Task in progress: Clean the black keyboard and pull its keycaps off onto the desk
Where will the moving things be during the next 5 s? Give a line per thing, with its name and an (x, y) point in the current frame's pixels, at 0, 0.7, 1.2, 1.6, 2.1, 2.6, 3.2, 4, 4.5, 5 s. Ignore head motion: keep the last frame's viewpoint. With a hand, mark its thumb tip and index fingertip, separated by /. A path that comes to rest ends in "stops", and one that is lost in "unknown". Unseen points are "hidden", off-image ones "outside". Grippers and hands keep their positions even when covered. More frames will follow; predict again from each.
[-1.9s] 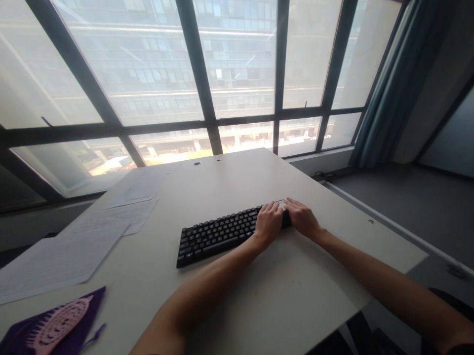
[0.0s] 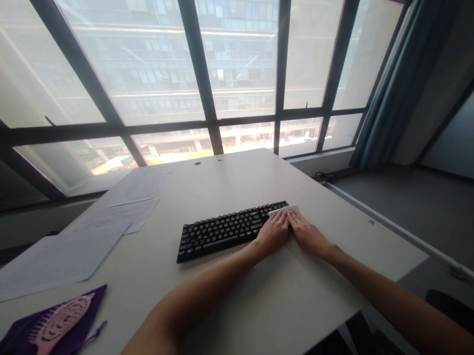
white cleaning wipe: (285, 211) (282, 211) (251, 220) (217, 231) (199, 235) (208, 235) (208, 235) (214, 231) (211, 231) (217, 227)
left hand: (287, 227)/(292, 216) (284, 224)/(289, 219) (246, 230)/(251, 227) (207, 245)/(214, 238) (191, 255)/(196, 241) (203, 254)/(208, 240) (209, 263)/(209, 241) (212, 262)/(215, 240) (210, 259)/(214, 242) (211, 258)/(212, 238)
right hand: (298, 228)/(286, 214) (293, 224)/(281, 215) (254, 235)/(246, 225) (220, 248)/(210, 238) (203, 254)/(192, 243) (218, 255)/(201, 244) (209, 264)/(202, 244) (216, 255)/(212, 238) (215, 258)/(207, 238) (216, 253)/(217, 231)

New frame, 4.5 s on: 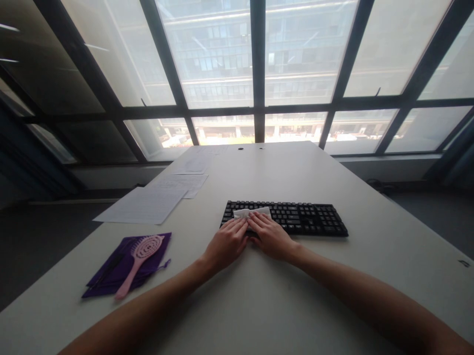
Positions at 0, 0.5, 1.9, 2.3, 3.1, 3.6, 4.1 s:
white cleaning wipe: (251, 213) (257, 210) (236, 208) (233, 204) (245, 214) (268, 209) (264, 207)
left hand: (247, 238)/(252, 224) (248, 237)/(251, 219) (232, 229)/(235, 212) (228, 222)/(230, 209) (245, 243)/(251, 218) (250, 242)/(253, 220) (248, 238)/(253, 218)
right hand: (252, 238)/(246, 218) (253, 233)/(255, 214) (233, 223)/(230, 210) (226, 217)/(225, 208) (244, 237)/(239, 220) (264, 223)/(268, 207) (263, 221)/(268, 205)

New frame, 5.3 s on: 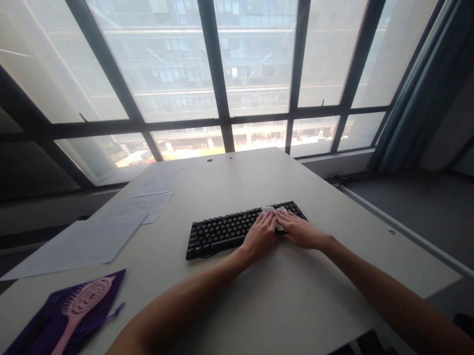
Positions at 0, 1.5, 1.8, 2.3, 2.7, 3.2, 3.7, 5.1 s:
white cleaning wipe: (273, 211) (286, 205) stops
left hand: (279, 234)/(278, 216) (298, 233)/(293, 211) (297, 232)/(292, 211) (294, 229)/(293, 212) (292, 228)/(294, 214) (291, 227)/(293, 212) (294, 228)/(296, 215) (291, 228)/(292, 212)
right hand: (281, 234)/(272, 216) (297, 220)/(287, 207) (298, 220)/(287, 207) (300, 219)/(288, 207) (299, 221)/(289, 209) (298, 219)/(286, 208) (300, 225)/(292, 212) (298, 226)/(291, 210)

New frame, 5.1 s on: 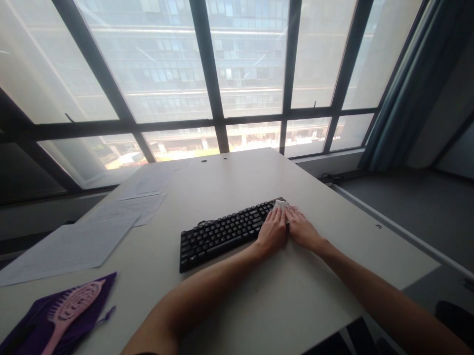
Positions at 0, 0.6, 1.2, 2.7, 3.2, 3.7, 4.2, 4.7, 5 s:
left hand: (284, 226)/(285, 211) (284, 227)/(285, 211) (284, 226)/(286, 212) (286, 223)/(290, 214) (287, 225)/(291, 214) (288, 224)/(292, 215) (288, 225)/(292, 224) (289, 225)/(293, 217) (289, 225)/(292, 215)
right hand: (291, 223)/(284, 209) (292, 223)/(284, 209) (291, 224)/(285, 209) (288, 221)/(284, 211) (290, 219)/(285, 213) (290, 219)/(285, 213) (291, 218)/(292, 221) (290, 218)/(287, 216) (290, 218)/(285, 213)

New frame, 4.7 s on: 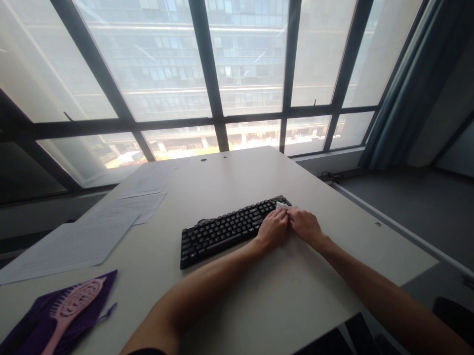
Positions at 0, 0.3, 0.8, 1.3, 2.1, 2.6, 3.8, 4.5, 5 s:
left hand: (289, 223)/(293, 215) (289, 223)/(292, 213) (289, 224)/(292, 216) (285, 219)/(286, 217) (281, 219)/(285, 213) (280, 219)/(282, 208) (279, 215)/(279, 210) (280, 218)/(282, 213) (275, 210)/(277, 208)
right hand: (290, 216)/(287, 214) (290, 216)/(285, 211) (290, 215)/(288, 217) (286, 214)/(282, 215) (286, 215)/(279, 205) (286, 218)/(280, 208) (284, 214)/(278, 206) (284, 217)/(277, 214) (279, 211)/(274, 210)

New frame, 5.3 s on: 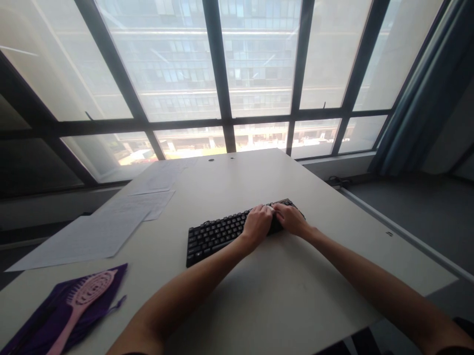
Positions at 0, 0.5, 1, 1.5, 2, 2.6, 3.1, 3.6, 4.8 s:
white cleaning wipe: (270, 210) (269, 209) (270, 214) (273, 214) (273, 215) (274, 214) (277, 217) stops
left hand: (269, 214)/(271, 214) (277, 227)/(271, 211) (275, 226)/(275, 217) (278, 229)/(277, 217) (275, 226)/(279, 220) (276, 226)/(279, 224) (280, 227)/(277, 228) stops
right hand: (277, 213)/(270, 210) (277, 216)/(266, 209) (281, 222)/(268, 216) (281, 220)/(270, 217) (280, 219)/(269, 217) (282, 218)/(274, 220) (283, 222)/(282, 229) stops

